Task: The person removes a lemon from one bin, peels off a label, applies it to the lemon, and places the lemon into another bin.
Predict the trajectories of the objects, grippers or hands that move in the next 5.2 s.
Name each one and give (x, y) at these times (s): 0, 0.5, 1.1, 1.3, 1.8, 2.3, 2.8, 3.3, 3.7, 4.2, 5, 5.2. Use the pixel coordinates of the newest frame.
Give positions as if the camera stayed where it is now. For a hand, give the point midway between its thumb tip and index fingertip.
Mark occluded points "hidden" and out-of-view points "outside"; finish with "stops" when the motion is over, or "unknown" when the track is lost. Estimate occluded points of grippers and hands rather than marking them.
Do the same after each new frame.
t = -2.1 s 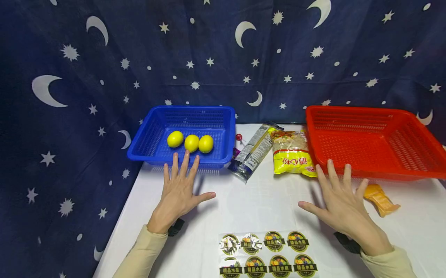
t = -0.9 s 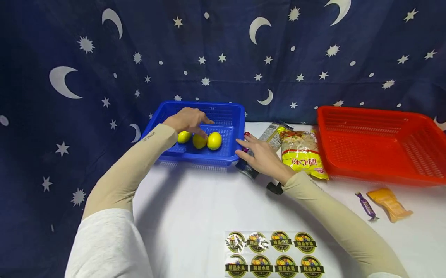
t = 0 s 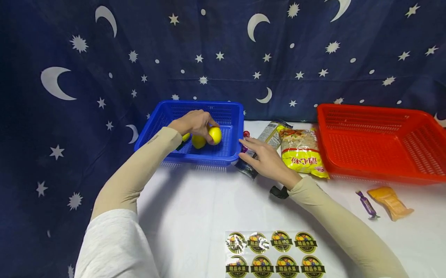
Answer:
yellow lemon: (215, 135) (236, 172) (262, 197) (262, 197) (261, 196) (260, 197) (260, 197) (260, 197) (260, 197) (259, 197) (262, 198) (270, 196)
round black and gold sticker: (259, 242) (259, 242) (259, 242) (259, 242) (259, 242) (259, 242) (262, 249) (261, 191) (261, 192) (260, 191) (263, 193) (271, 192)
left hand: (219, 135) (239, 173) (267, 200) (268, 198) (263, 196) (257, 237) (263, 244) (261, 186) (262, 189) (260, 193) (262, 194) (269, 190)
right hand: (242, 147) (277, 173) (270, 194) (270, 194) (270, 195) (278, 245) (278, 247) (265, 196) (260, 196) (264, 192) (260, 193) (269, 193)

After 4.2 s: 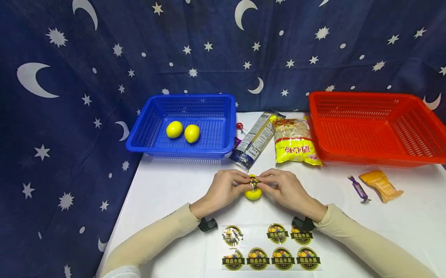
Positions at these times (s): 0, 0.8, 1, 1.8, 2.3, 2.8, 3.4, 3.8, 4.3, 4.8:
yellow lemon: (253, 188) (256, 189) (263, 187) (338, 120) (331, 131) (335, 132) stops
yellow lemon: (192, 134) (192, 134) (192, 134) (192, 134) (192, 134) (192, 134) (192, 133) (193, 135) (196, 130) (224, 150)
round black and gold sticker: (254, 183) (256, 185) (264, 184) (338, 116) (330, 127) (337, 128) stops
left hand: (254, 185) (256, 186) (262, 181) (330, 147) (328, 153) (279, 125) (194, 128) (197, 136) (201, 131) (230, 152)
right hand: (258, 184) (254, 185) (263, 185) (337, 120) (331, 131) (321, 111) (238, 153) (233, 155) (234, 157) (248, 165)

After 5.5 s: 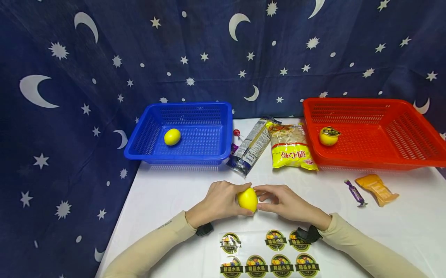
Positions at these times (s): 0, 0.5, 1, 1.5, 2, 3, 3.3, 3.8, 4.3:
round black and gold sticker: (230, 242) (230, 242) (230, 242) (233, 249) (250, 198) (252, 194) stops
left hand: (254, 200) (250, 198) (235, 236) (233, 245) (249, 194) stops
right hand: (256, 199) (255, 196) (259, 242) (259, 249) (258, 198) (253, 196) (254, 193) (255, 194) (250, 197)

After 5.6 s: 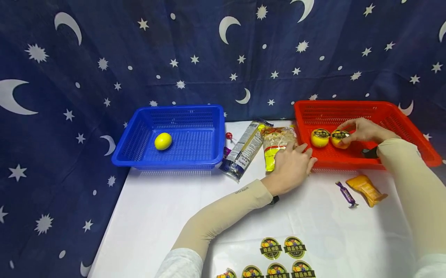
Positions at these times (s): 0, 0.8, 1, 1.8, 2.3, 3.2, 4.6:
yellow lemon: (163, 141) (163, 141) (163, 141) (164, 140) (164, 142) (231, 190) (236, 204)
left hand: (317, 157) (278, 145) (231, 130) (167, 140) (168, 141) (238, 191) (241, 218)
right hand: (344, 135) (329, 121) (293, 129) (222, 161) (223, 162) (250, 189) (269, 224)

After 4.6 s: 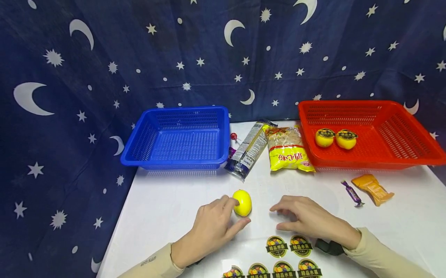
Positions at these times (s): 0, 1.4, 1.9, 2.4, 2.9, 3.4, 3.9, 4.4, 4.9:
round black and gold sticker: (277, 247) (280, 250) (267, 223) (241, 196) (243, 200) (241, 198) (240, 198) (243, 199) hidden
left hand: (247, 216) (280, 249) (265, 224) (242, 193) (243, 195) (243, 201) stops
right hand: (274, 223) (292, 253) (287, 245) (250, 202) (245, 202) (244, 199) (242, 198) (239, 203) unknown

